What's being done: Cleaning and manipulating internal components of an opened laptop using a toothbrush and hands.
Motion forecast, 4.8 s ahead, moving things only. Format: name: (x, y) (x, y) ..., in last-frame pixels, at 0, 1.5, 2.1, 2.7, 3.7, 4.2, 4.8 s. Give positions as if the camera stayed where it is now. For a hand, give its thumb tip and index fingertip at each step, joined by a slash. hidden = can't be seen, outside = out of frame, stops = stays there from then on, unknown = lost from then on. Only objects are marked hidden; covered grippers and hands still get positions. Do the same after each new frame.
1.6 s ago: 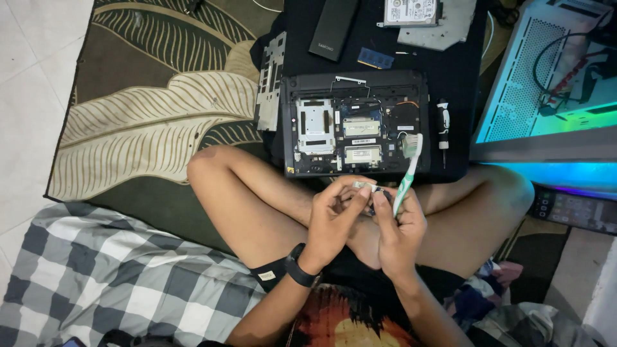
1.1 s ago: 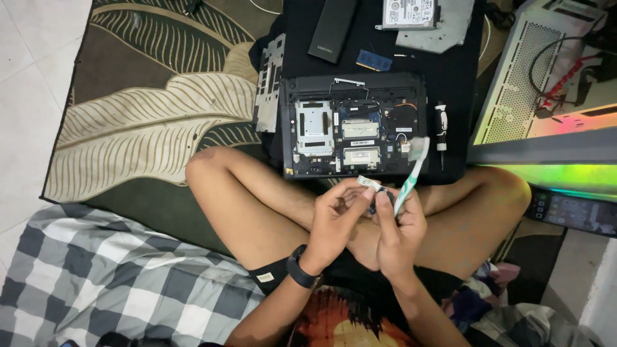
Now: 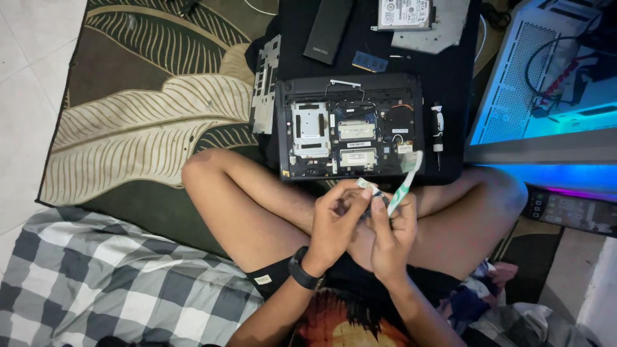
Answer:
green and white toothbrush: (404, 186) (406, 192) (368, 193) (381, 195) (379, 191) (352, 210) (365, 201)
small black connector with ribbon cable: (373, 195) (370, 199) (351, 195) (348, 180) (348, 176) (333, 170) (339, 179)
left hand: (370, 195)/(373, 191) (371, 191)/(381, 187) (346, 188)/(354, 191) (358, 195)/(371, 164) (346, 173)/(358, 155) (325, 166)/(336, 160) (336, 175)/(346, 167)
right hand: (379, 201)/(380, 203) (378, 203)/(383, 207) (366, 219)/(371, 201) (415, 219)/(405, 199) (390, 216)/(391, 200) (368, 233)/(368, 218) (374, 225)/(375, 215)

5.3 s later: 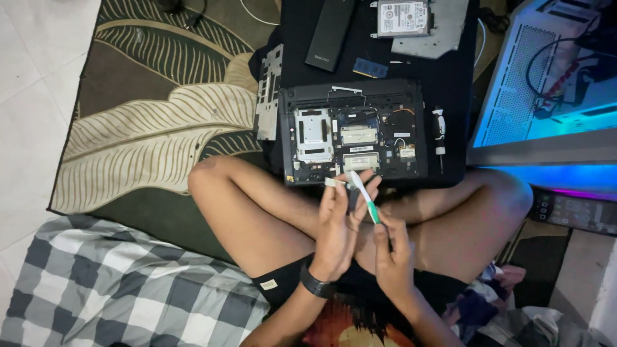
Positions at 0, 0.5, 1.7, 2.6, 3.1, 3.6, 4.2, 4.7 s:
green and white toothbrush: (368, 202) (366, 216) (362, 205) (365, 193) (370, 202) (371, 196) (383, 198) (376, 202)
small black connector with ribbon cable: (346, 190) (341, 191) (338, 176) (345, 179) (348, 164) (354, 176) (342, 185) (336, 188)
left hand: (339, 188)/(355, 174) (338, 190)/(344, 165) (332, 186)/(336, 162) (335, 182)/(341, 162) (341, 183)/(342, 154) (357, 197)/(352, 160) (358, 188)/(350, 178) (352, 187)/(345, 180)
right hand: (376, 231)/(378, 218) (378, 241)/(377, 226) (372, 234)/(373, 214) (389, 225)/(379, 201) (381, 226)/(381, 210) (383, 221)/(380, 202) (399, 217)/(394, 207) (394, 224)/(386, 210)

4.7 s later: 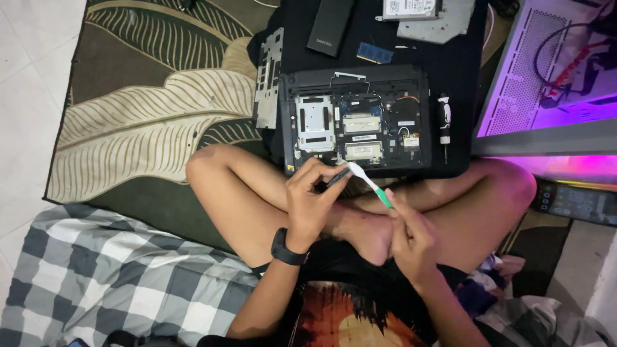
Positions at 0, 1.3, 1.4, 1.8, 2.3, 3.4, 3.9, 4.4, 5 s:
green and white toothbrush: (378, 191) (368, 197) (376, 191) (372, 196) (383, 192) (376, 196) (398, 186) (394, 192) (383, 191)
small black connector with ribbon cable: (336, 177) (363, 162) (361, 165) (374, 161) (369, 166) (375, 164) (370, 171) (357, 182) (369, 187)
left hand: (353, 176)/(346, 169) (345, 178)/(364, 164) (345, 178)/(365, 168) (355, 181)/(373, 168) (355, 182)/(370, 165) (356, 179)/(374, 169) (353, 176)/(375, 164) (350, 169)/(355, 180) (358, 175)/(363, 188)
right hand: (396, 213)/(388, 200) (385, 218)/(380, 200) (395, 214)/(389, 197) (388, 219)/(387, 201) (393, 215)/(394, 198) (394, 226)/(388, 210) (405, 209)/(405, 193) (406, 208)/(399, 192) (397, 214)/(390, 194)

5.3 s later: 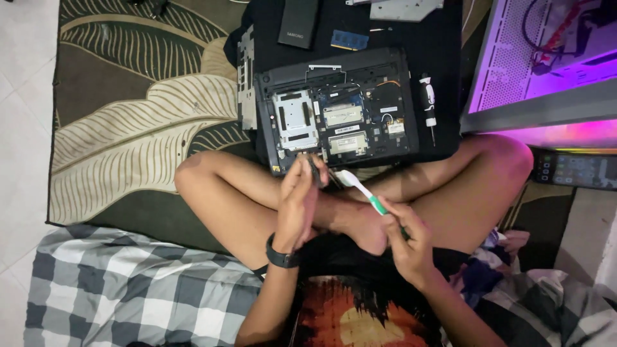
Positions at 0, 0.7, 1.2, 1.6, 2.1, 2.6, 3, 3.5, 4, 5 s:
green and white toothbrush: (371, 199) (349, 186) (353, 192) (348, 183) (361, 181) (368, 190) (345, 190) (343, 200) (348, 191) (463, 176)
small black connector with ribbon cable: (321, 173) (328, 169) (327, 168) (335, 172) (306, 169) (324, 173) (316, 183) (303, 178) (332, 190) (307, 14)
left hand: (306, 165)/(321, 168) (295, 157)/(330, 149) (298, 153)/(335, 139) (308, 159)/(344, 149) (277, 156)/(307, 148) (298, 155)/(316, 166) (299, 152)/(324, 150) (280, 148)/(311, 124) (312, 158)/(351, 136) (312, 9)/(309, 3)
right hand: (386, 222)/(381, 202) (369, 207)/(359, 192) (366, 211)/(360, 194) (359, 206)/(355, 186) (371, 204)/(368, 190) (378, 207)/(377, 192) (362, 206)/(356, 193) (364, 220)/(356, 206) (361, 214)/(358, 196) (465, 196)/(464, 192)

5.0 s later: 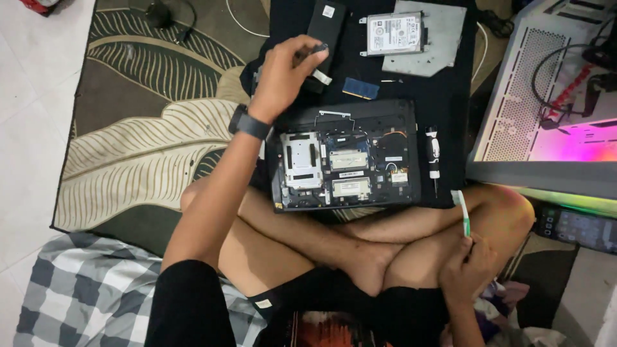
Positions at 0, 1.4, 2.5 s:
green and white toothbrush: (465, 220) (470, 221) (400, 203)
thin silver metal bracket: (335, 113) (335, 113) (364, 221)
left hand: (323, 56)/(321, 49) (329, 137)/(331, 115) (354, 235)/(369, 230)
right hand: (465, 241)/(464, 236) (463, 235)/(466, 234) (438, 219)/(437, 221)

